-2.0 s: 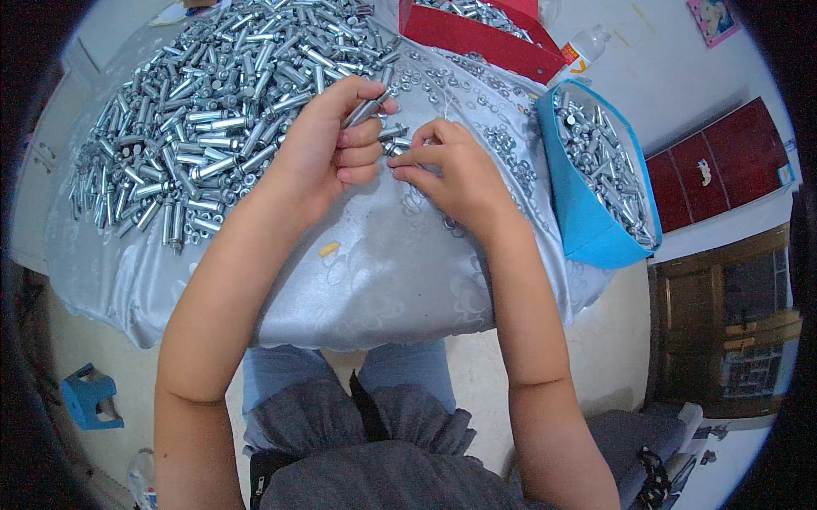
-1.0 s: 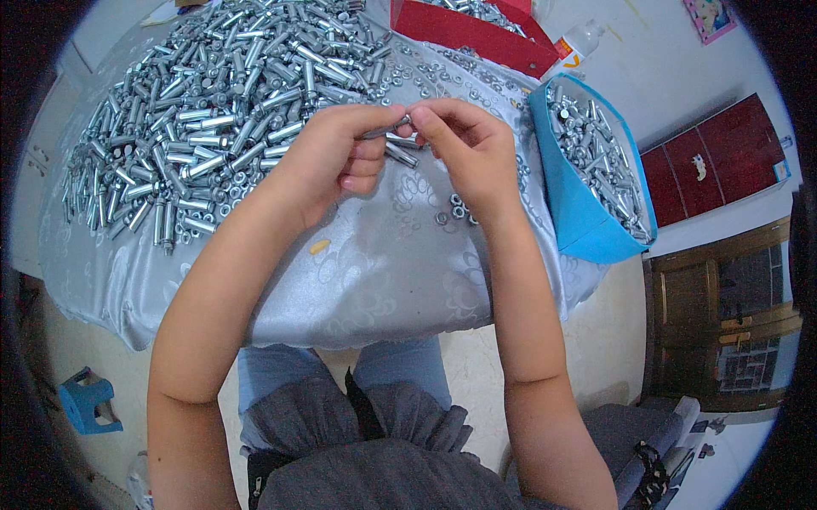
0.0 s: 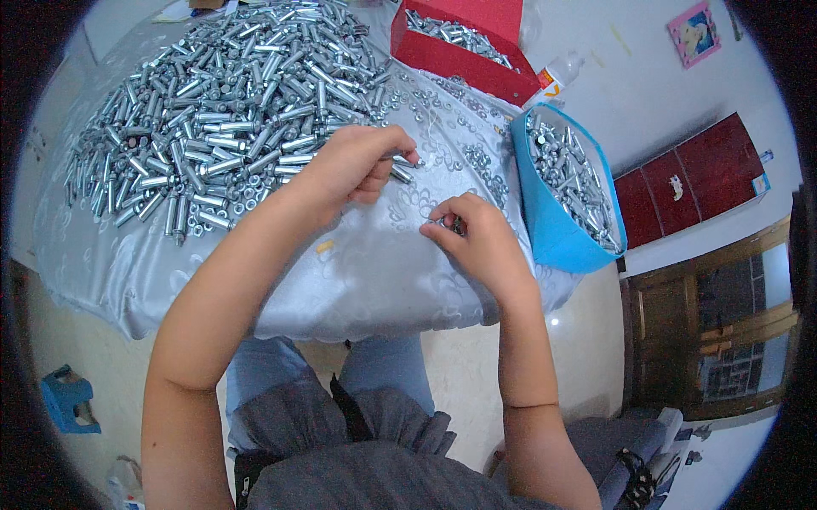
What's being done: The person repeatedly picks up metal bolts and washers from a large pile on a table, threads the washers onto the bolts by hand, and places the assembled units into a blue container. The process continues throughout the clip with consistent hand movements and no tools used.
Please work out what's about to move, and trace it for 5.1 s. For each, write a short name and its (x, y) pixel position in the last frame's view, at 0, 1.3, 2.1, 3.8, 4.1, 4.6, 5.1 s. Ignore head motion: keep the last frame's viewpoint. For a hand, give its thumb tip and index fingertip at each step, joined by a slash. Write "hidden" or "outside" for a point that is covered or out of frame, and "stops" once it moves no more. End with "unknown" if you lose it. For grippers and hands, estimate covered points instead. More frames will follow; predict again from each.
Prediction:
silver expansion bolt: (397, 156) (393, 154) (394, 151) (410, 188) hidden hidden hidden
steel hex nut: (433, 222) (409, 150) (410, 151) (427, 184) hidden hidden hidden
left hand: (406, 144)/(409, 160) (388, 134)/(382, 142) (396, 123)/(395, 143) (429, 200)/(409, 202) (401, 132)/(413, 162) (397, 113)/(411, 151) (409, 140)/(413, 164)
right hand: (432, 231)/(443, 223) (416, 156)/(415, 147) (424, 156)/(422, 153) (494, 115)/(475, 138) (515, 116)/(497, 136) (498, 115)/(484, 137) (435, 104)/(432, 122)

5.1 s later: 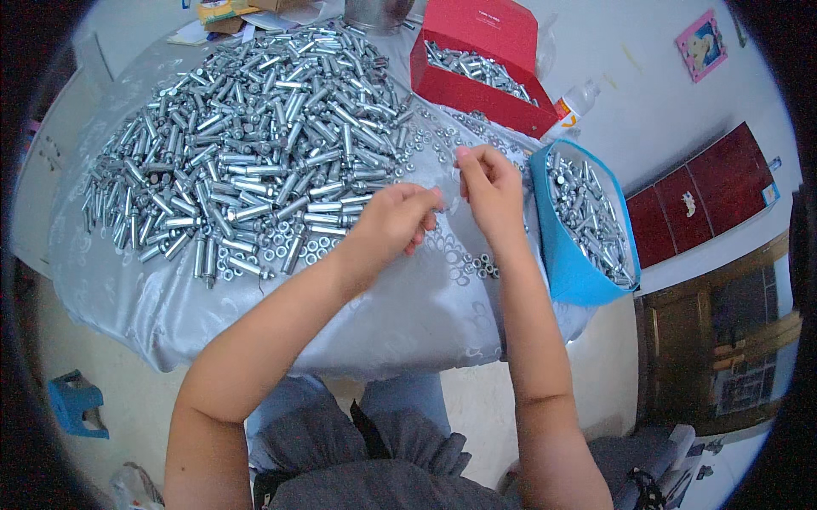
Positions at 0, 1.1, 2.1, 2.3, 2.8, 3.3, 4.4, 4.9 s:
left hand: (436, 191)/(440, 213) (427, 146)/(420, 147) (328, 48)/(322, 38) (323, 48)/(322, 39) (326, 51)/(323, 38) (328, 40)/(317, 31) (426, 213)/(434, 163) (429, 207)/(445, 167)
right hand: (461, 151)/(458, 168) (480, 175)/(477, 169) (469, 192)/(470, 182) (466, 194)/(468, 183) (465, 192)/(468, 181) (467, 187)/(469, 178) (439, 221)/(438, 194) (497, 167)/(501, 157)

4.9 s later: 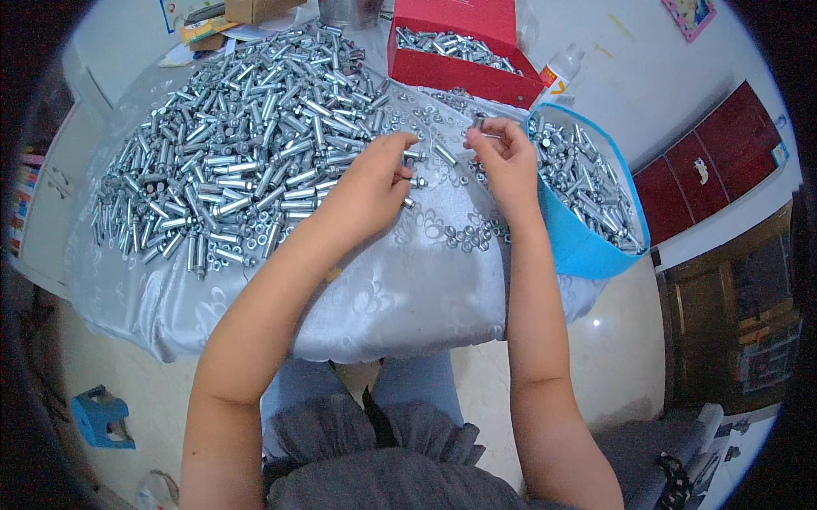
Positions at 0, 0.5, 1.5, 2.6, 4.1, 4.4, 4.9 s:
hollow metal sleeve: hidden (471, 118) (457, 148) (416, 155) (412, 178) hidden hidden
left hand: (404, 183)/(415, 142) (255, 103)/(272, 84) (205, 103)/(223, 87) (217, 75)/(218, 72) (398, 173)/(390, 179) (406, 169)/(410, 183) (373, 156)/(382, 176)
right hand: (470, 135)/(475, 125) (473, 133)/(480, 102) (446, 151)/(446, 122) (427, 161)/(413, 149) (407, 191)/(403, 172) (395, 199)/(403, 148) (468, 152)/(472, 146)

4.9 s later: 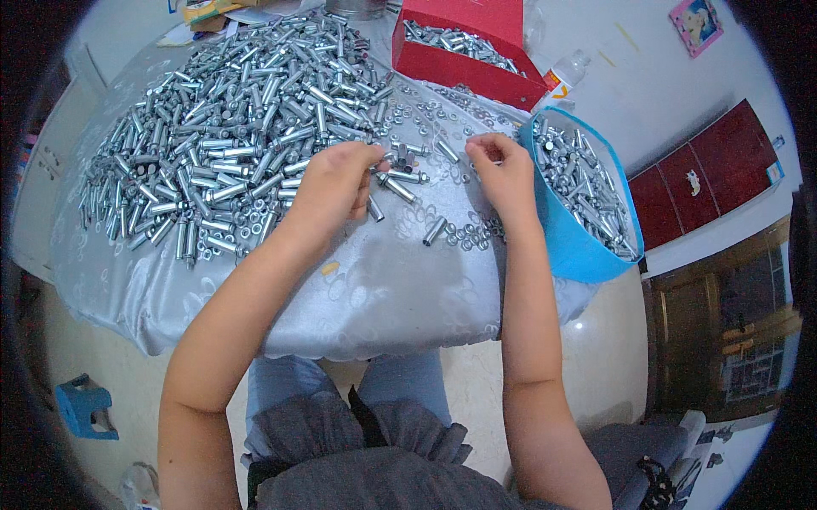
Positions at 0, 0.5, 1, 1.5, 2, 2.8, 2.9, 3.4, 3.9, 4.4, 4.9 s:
silver expansion bolt: (374, 166) (383, 162) (367, 146) (361, 152) (355, 156) (363, 162) (364, 165) (402, 168) (392, 167) (382, 166) hidden
small metal washer: hidden hidden hidden hidden hidden (478, 153) (456, 147) (408, 167) hidden hidden hidden
left hand: (380, 148)/(387, 170) (383, 151)/(388, 171) (368, 139)/(375, 158) (372, 137)/(378, 155) (384, 146)/(387, 161) (391, 154)/(393, 166) (393, 156)/(394, 169) (398, 165)/(397, 182) (399, 160)/(393, 183) (387, 155)/(391, 175) (403, 170)/(405, 185)
right hand: (471, 150)/(475, 145) (487, 166)/(490, 159) (485, 164)/(485, 159) (512, 136)/(505, 126) (498, 164)/(496, 162) (474, 157)/(484, 154) (454, 155)/(462, 148) (414, 175)/(415, 162) (409, 175)/(408, 164) (514, 142)/(511, 140) (490, 215)/(492, 210)

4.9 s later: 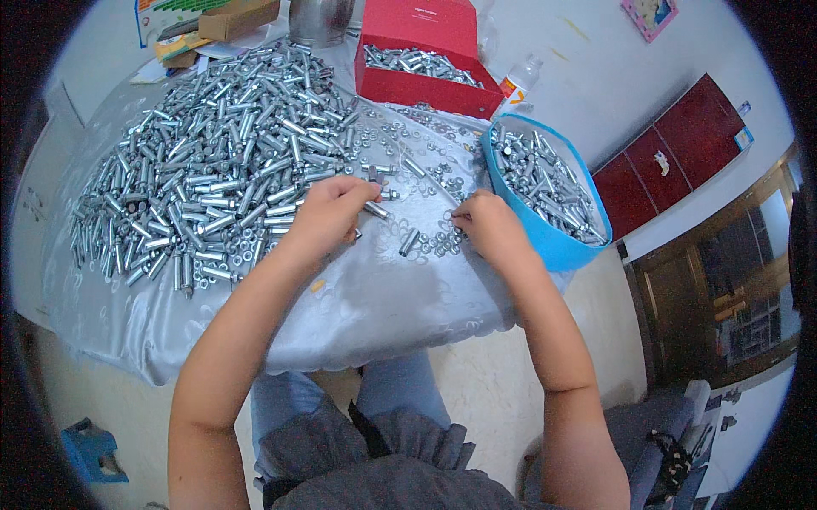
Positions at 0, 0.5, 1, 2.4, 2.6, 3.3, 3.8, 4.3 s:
silver expansion bolt: hidden hidden hidden hidden (357, 200) (377, 203) (370, 218) (376, 193)
small metal washer: (453, 215) (403, 208) (383, 197) hidden hidden hidden hidden hidden
steel hex nut: hidden hidden hidden (420, 238) (406, 220) (387, 202) (380, 225) (390, 187)
left hand: (374, 190)/(378, 203) (378, 191)/(382, 204) (374, 195)/(380, 210) (388, 197)/(388, 214) (386, 195)/(386, 209) (378, 194)/(382, 213) (370, 180)/(371, 212) (369, 173)/(375, 198)
right hand: (459, 221)/(460, 217) (410, 213)/(413, 210) (391, 200)/(388, 194) (425, 247)/(429, 240) (411, 227)/(414, 218) (392, 203)/(391, 192) (385, 222)/(381, 214) (395, 190)/(386, 175)

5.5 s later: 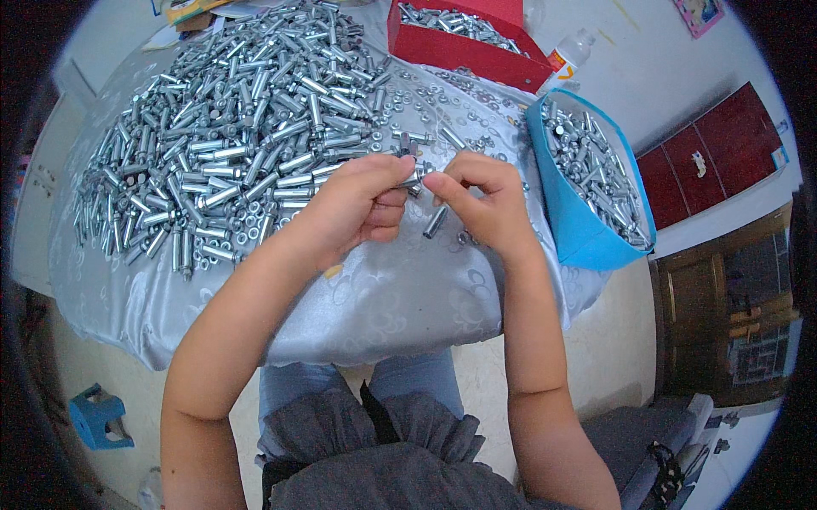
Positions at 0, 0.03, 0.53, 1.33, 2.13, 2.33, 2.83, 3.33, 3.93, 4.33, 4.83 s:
silver expansion bolt: (408, 177) (408, 177) (403, 176) (409, 183) (423, 290) (341, 89) hidden hidden hidden hidden hidden
hollow metal sleeve: (435, 222) (435, 222) (435, 222) (435, 222) (435, 222) (435, 222) (435, 223) (441, 180) (441, 176) stops
steel hex nut: (428, 172) (428, 171) (421, 172) (423, 179) (450, 315) hidden hidden hidden hidden hidden hidden
left hand: (408, 156)/(398, 177) (407, 156)/(397, 177) (407, 158)/(393, 178) (414, 161)/(406, 184) (445, 307)/(435, 305) (319, 95)/(388, 141) (265, 81)/(326, 97) (214, 117)/(208, 103) (208, 89)/(206, 77) (198, 108)/(202, 99) (195, 106)/(206, 97)
right hand: (424, 197)/(429, 175) (425, 197)/(431, 177) (427, 193)/(433, 163) (423, 195)/(426, 172) (520, 123)/(502, 128) (520, 124)/(506, 127) (454, 233)/(435, 216) (447, 195)/(439, 178) (450, 189)/(438, 170) stops

